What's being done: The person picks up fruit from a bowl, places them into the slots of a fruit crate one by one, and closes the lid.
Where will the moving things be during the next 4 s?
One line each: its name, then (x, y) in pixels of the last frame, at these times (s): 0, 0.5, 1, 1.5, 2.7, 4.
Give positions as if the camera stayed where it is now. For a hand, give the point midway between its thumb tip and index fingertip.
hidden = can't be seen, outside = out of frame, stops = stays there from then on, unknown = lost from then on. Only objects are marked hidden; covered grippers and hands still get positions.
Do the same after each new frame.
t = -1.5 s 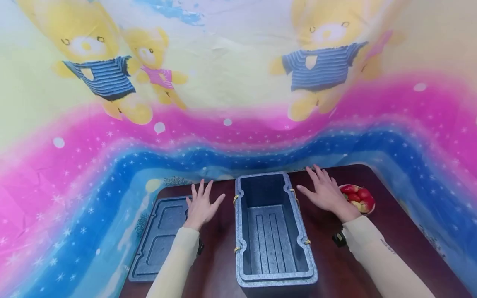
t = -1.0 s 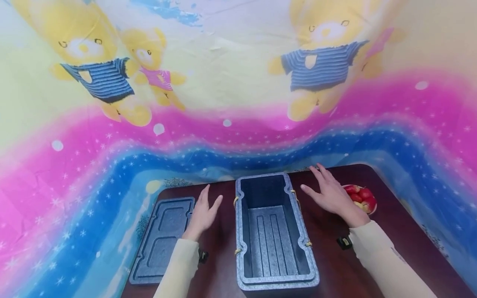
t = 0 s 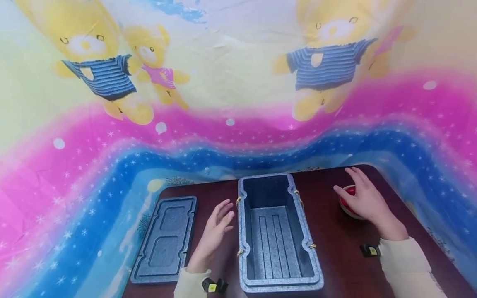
small red strawberry: (370, 197) (370, 197) (370, 197) (359, 198) (357, 198) (355, 194)
left hand: (234, 207) (241, 212) stops
right hand: (345, 179) (357, 184) (360, 189) (358, 196) stops

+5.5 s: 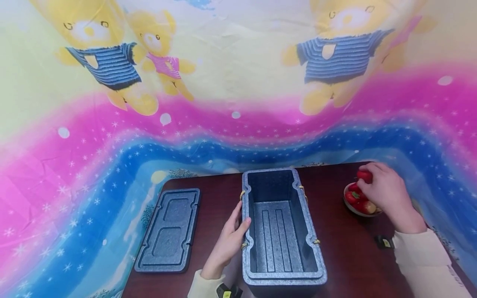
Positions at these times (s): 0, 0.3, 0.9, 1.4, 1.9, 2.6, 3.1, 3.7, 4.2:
small red strawberry: (364, 175) (360, 172) (345, 169) (326, 166) (307, 167) (283, 173) (273, 185) (269, 191) (273, 233)
right hand: (363, 176) (357, 174) (343, 170) (324, 167) (305, 168) (280, 177) (271, 190) (268, 195) (269, 195)

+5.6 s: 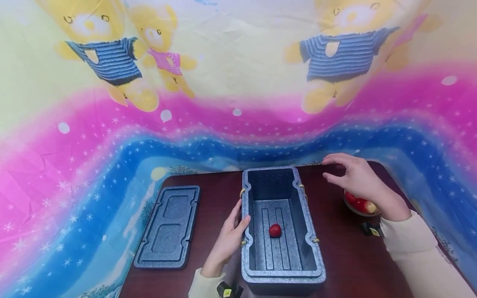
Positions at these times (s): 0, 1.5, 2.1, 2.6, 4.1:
right hand: (326, 171) (367, 171) (368, 183) (368, 189) (372, 193)

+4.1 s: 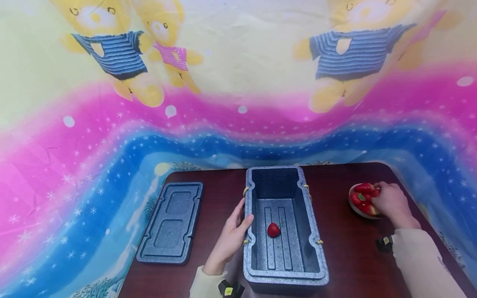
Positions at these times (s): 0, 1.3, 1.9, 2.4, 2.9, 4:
round red strawberry: (376, 191) (380, 183) (376, 168) (362, 162) (347, 159) (310, 164)
right hand: (378, 196) (379, 183) (374, 167) (361, 163) (346, 161) (308, 165)

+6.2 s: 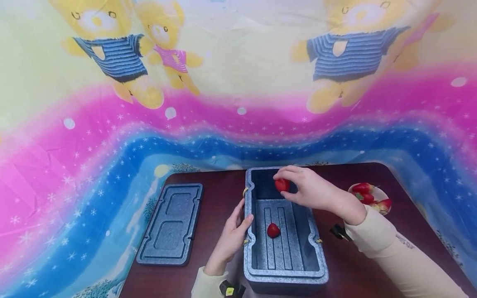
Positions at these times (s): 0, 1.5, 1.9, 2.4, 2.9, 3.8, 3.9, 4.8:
round red strawberry: (282, 185) (286, 204) stops
right hand: (280, 189) (281, 195) (285, 196) (312, 173) (363, 164) (376, 180) (376, 183) (369, 204)

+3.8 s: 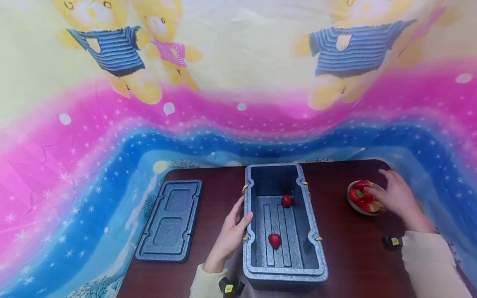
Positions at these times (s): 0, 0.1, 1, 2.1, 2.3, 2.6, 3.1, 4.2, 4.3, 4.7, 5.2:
long strawberry with pale top: (370, 206) (370, 206) (370, 203) (370, 196) (371, 193) (372, 188) (368, 178) (353, 166) (350, 166) (335, 166) (318, 169)
right hand: (377, 178) (376, 181) (370, 201) (372, 196) (373, 196) (371, 190) (366, 177) (349, 167) (346, 167) (333, 168) (316, 170)

